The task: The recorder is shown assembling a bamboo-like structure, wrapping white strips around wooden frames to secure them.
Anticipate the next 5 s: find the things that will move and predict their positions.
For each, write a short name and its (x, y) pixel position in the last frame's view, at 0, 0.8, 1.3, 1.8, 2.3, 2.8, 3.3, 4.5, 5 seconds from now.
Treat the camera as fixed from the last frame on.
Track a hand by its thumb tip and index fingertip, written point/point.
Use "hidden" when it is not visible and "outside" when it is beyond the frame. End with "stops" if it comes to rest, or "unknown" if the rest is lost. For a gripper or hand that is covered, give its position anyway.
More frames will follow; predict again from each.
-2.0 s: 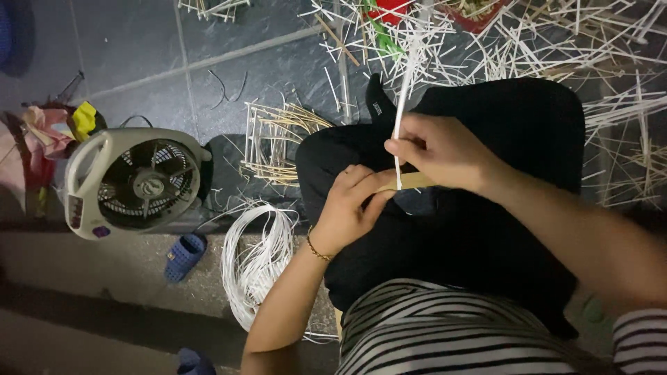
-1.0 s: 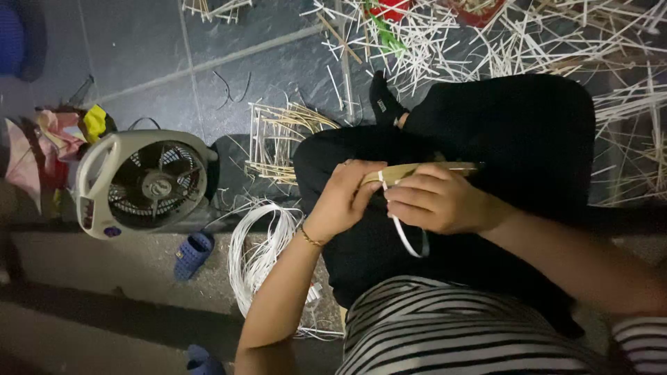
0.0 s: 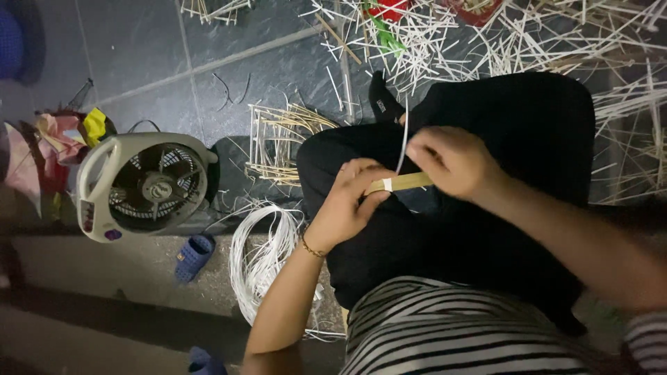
U-shaped bamboo frame with white crossbar: (406, 182) (418, 185) (419, 173) (418, 183) (410, 130) (400, 134) (423, 138) (421, 135) (393, 119)
white binding strip: (404, 138) (390, 122) (407, 197) (395, 120) (427, 129) (462, 138) hidden hidden (437, 141)
left hand: (388, 191)/(391, 172) (397, 203)/(396, 179) (397, 185)/(399, 173) (401, 202)/(400, 181) (362, 148)/(366, 141) (378, 158)/(395, 165) (398, 167)/(413, 170) (409, 167)/(418, 173) (401, 158)/(414, 163)
right hand: (406, 166)/(413, 170) (390, 152)/(404, 158) (416, 207)/(401, 205) (392, 143)/(402, 149) (516, 45)/(505, 60) (482, 149)/(470, 168) (419, 158)/(417, 135) (426, 162)/(424, 141) (433, 196)/(425, 188)

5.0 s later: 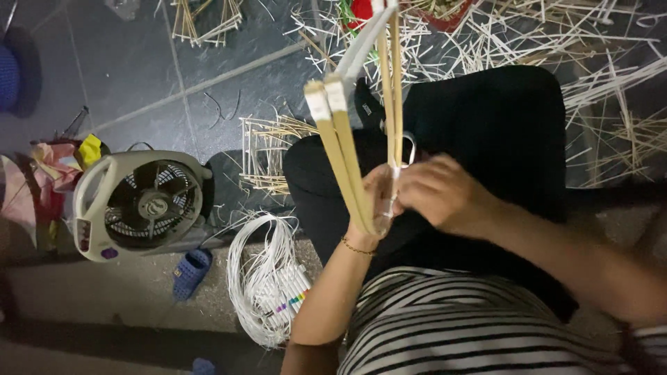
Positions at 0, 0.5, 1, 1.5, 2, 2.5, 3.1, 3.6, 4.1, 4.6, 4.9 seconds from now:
U-shaped bamboo frame with white crossbar: (367, 130) (327, 115) (306, 126) (296, 143) (297, 131) (316, 142) (389, 136) hidden hidden hidden hidden
white binding strip: (409, 148) (432, 190) (419, 217) (446, 244) (440, 230) hidden hidden hidden hidden hidden hidden
green-handled scissors: hidden hidden hidden (543, 260) (485, 241) (603, 231) hidden hidden hidden hidden hidden
left hand: (378, 167)/(391, 170) (379, 148)/(397, 147) (387, 138)/(405, 135) (394, 160)/(406, 154) (390, 156)/(398, 153) (388, 167)/(396, 163) (371, 170)/(372, 174) (462, 281)/(465, 251) (484, 166)/(490, 140) (290, 202)/(290, 201) (302, 193)/(291, 173)
right hand: (410, 201)/(401, 195) (495, 232)/(486, 236) (613, 281)/(653, 252) (522, 262)/(558, 238) (471, 259)/(491, 219) (574, 249)/(594, 241) (422, 175)/(436, 116) outside (455, 91)/(456, 68) (611, 185)/(601, 186) (639, 198)/(606, 192)

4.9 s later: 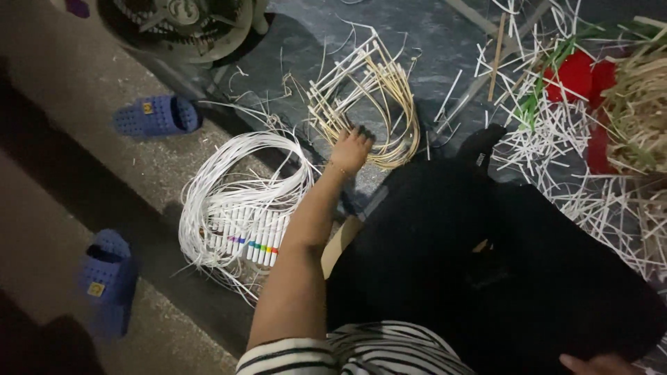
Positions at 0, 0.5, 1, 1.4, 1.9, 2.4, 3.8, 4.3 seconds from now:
pair of U-shaped bamboo frames with white crossbars: (370, 102) (373, 106) (382, 100) (437, 45) (532, 260) (548, 267) (558, 255) (550, 245)
left hand: (364, 157)/(374, 131) (371, 151)/(374, 146) (392, 149)/(389, 148) (414, 96)/(408, 73) (547, 191)/(559, 175) (459, 259)/(470, 236) (461, 246)/(474, 228) (460, 238)/(470, 221)
right hand: outside/(555, 355) (574, 348)/(598, 374) (583, 341)/(599, 367) (585, 322)/(592, 351) (565, 307)/(625, 282) (558, 324)/(584, 297) (566, 317)/(597, 295) (566, 304)/(565, 287)

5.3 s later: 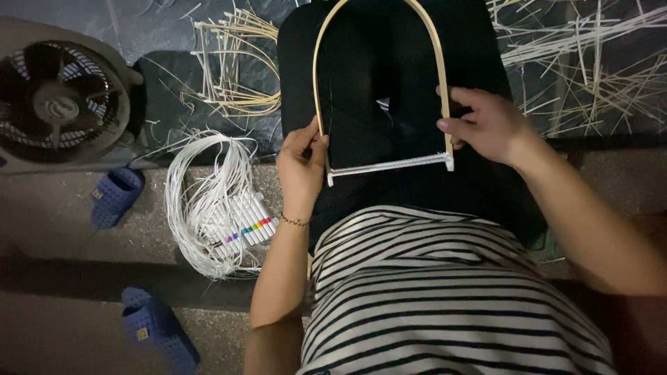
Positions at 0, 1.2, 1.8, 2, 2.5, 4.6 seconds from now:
pair of U-shaped bamboo frames with white crossbars: (384, 85) (372, 90) (391, 54) (386, 71) (391, 57) (331, 147)
left hand: (325, 139)/(318, 119) (316, 144)/(315, 127) (329, 83)/(326, 64) (326, 92)/(323, 72) (341, 83)/(324, 43) (252, 162)/(254, 152)
right hand: (439, 123)/(439, 92) (439, 140)/(435, 104) (446, 80)/(450, 62) (443, 85)/(448, 66) (429, 82)/(444, 10) (492, 50)/(493, 55)

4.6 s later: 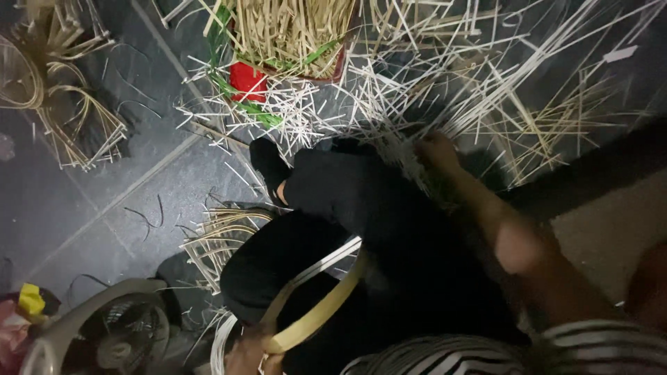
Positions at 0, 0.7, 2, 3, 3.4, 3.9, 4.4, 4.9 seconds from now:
pair of U-shaped bamboo frames with white crossbars: (318, 297) (306, 309) (280, 337) (279, 342) (285, 341) (298, 349) (289, 343) (295, 352)
long white binding strip: hidden (441, 196) (372, 366) (268, 293) outside (340, 280) (251, 319) outside
left hand: (254, 353)/(252, 344) (268, 337)/(259, 323) (275, 357)/(261, 339) (279, 353)/(271, 337) (285, 356)/(280, 336) (292, 367)/(275, 353) (284, 358)/(278, 344) (292, 373)/(285, 360)
right hand: (419, 146)/(424, 145) (394, 230)/(382, 223) (301, 345)/(296, 353) (298, 343)/(302, 330) outside (273, 290)/(291, 280) outside outside

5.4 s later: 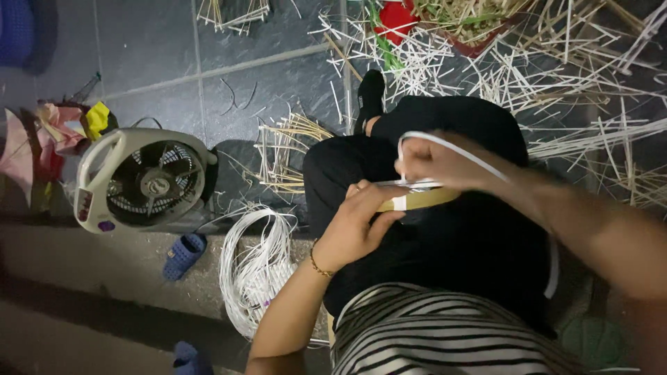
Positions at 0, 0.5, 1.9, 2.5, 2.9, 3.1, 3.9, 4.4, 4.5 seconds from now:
pair of U-shaped bamboo frames with white crossbars: (419, 196) (417, 196) (419, 196) (415, 189) (418, 199) (417, 196) (390, 198) (408, 195) (408, 195)
long white binding strip: (474, 159) (402, 159) (499, 152) (411, 162) (466, 210) (491, 144) (424, 263) (351, 146) (354, 143)
left hand: (402, 216)/(403, 192) (401, 206)/(400, 207) (405, 217)/(406, 189) (401, 205)/(404, 190) (404, 218)/(402, 195) (403, 215)/(408, 189) (402, 216)/(406, 199) (385, 209)/(379, 188) (385, 208)/(380, 187)
right hand: (408, 157)/(417, 162) (441, 189)/(436, 196) (398, 156)/(413, 164) (418, 232)/(408, 227) (403, 173)/(416, 173) (401, 167)/(411, 175) (399, 207)/(395, 197) (363, 174)/(382, 181) (363, 175)/(382, 181)

